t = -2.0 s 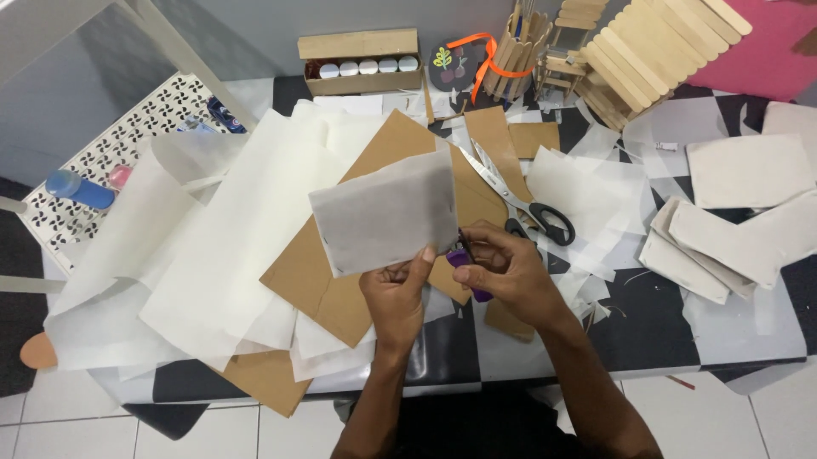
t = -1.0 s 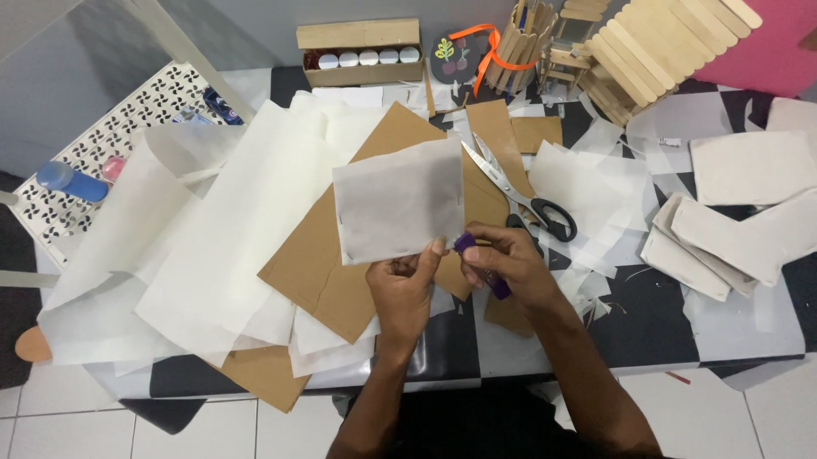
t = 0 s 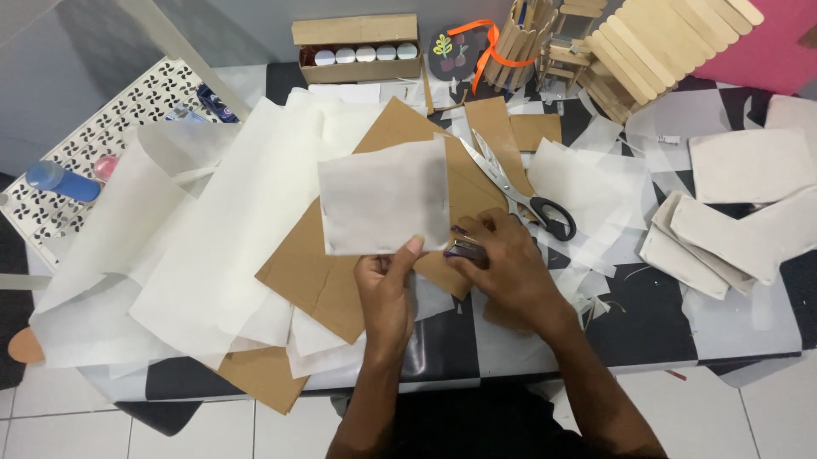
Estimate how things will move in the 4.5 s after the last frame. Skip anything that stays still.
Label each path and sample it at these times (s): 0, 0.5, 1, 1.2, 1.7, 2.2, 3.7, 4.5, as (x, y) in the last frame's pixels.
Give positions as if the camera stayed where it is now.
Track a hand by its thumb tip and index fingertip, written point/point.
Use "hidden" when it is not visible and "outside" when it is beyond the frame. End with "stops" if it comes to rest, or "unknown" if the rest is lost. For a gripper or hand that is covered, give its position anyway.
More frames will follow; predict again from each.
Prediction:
white fabric-covered panel: (384, 198) (419, 196) (412, 178) (396, 192) (390, 194) (396, 198) (413, 196) (422, 192)
left hand: (420, 234)/(410, 223) (424, 248)/(404, 211) (438, 232)/(436, 215) (435, 234)/(438, 231) (437, 231)/(443, 224) (445, 236)/(440, 225) (451, 234)/(442, 227) (444, 243)/(432, 226)
right hand: (447, 259)/(461, 229) (470, 216)/(474, 205) (458, 227)/(458, 222) (452, 229)/(448, 226) (463, 228)/(457, 226) (471, 218)/(466, 216) (460, 269)/(457, 236) (455, 261)/(461, 250)

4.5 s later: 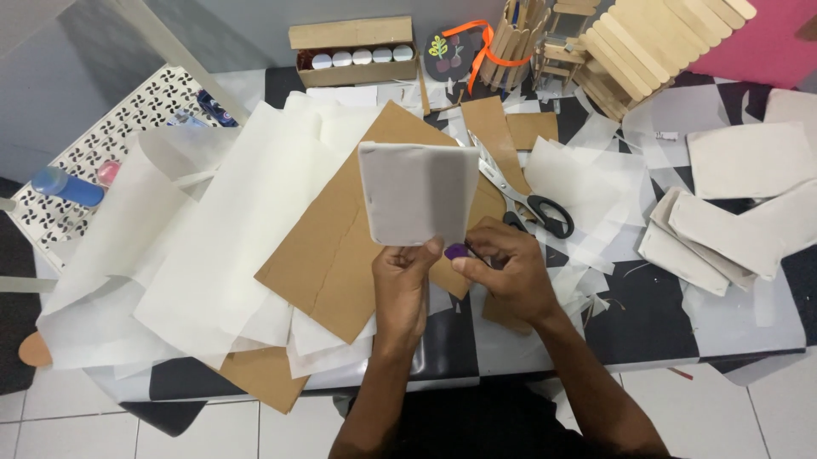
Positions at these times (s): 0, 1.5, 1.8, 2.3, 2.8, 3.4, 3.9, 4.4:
white fabric-covered panel: (416, 194) (444, 179) (425, 194) (408, 195) (401, 189) (394, 198) (402, 195) (393, 195)
left hand: (438, 244)/(427, 227) (423, 233)/(436, 222) (434, 231)/(437, 249) (404, 235)/(402, 242) (395, 229)/(390, 235) (418, 221)/(414, 222) (419, 217)/(416, 211) (409, 226)/(408, 214)
right hand: (447, 262)/(453, 250) (460, 226)/(462, 213) (446, 228)/(445, 228) (448, 233)/(454, 205) (468, 213)/(468, 200) (457, 220)/(454, 205) (460, 227)/(458, 205) (458, 229)/(454, 211)

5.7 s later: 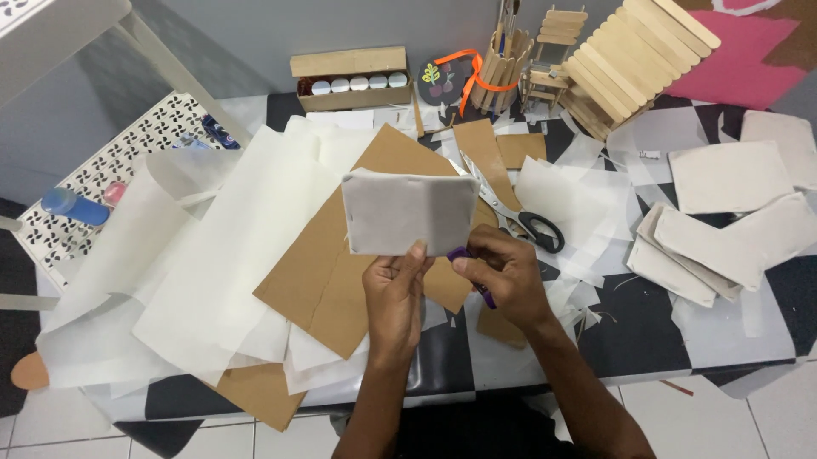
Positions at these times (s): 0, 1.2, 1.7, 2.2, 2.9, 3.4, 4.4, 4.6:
white fabric-covered panel: (408, 213) (427, 212) (431, 210) (428, 210) (438, 213) (403, 206) (423, 211) (426, 211)
purple stapler: (472, 275) (474, 276) hidden hidden (471, 269) (463, 258) (443, 275) (447, 274)
left hand: (423, 239)/(421, 228) (422, 245)/(408, 229) (410, 242)/(415, 237) (408, 236)/(405, 221) (415, 241)/(401, 228) (391, 241)/(379, 229) (425, 249)/(404, 232) (427, 252)/(406, 232)
right hand: (451, 263)/(453, 252) (457, 254)/(444, 221) (467, 233)/(457, 212) (463, 234)/(455, 214) (468, 232)/(466, 207) (449, 263)/(463, 240) (436, 273)/(432, 238) (443, 265)/(435, 240)

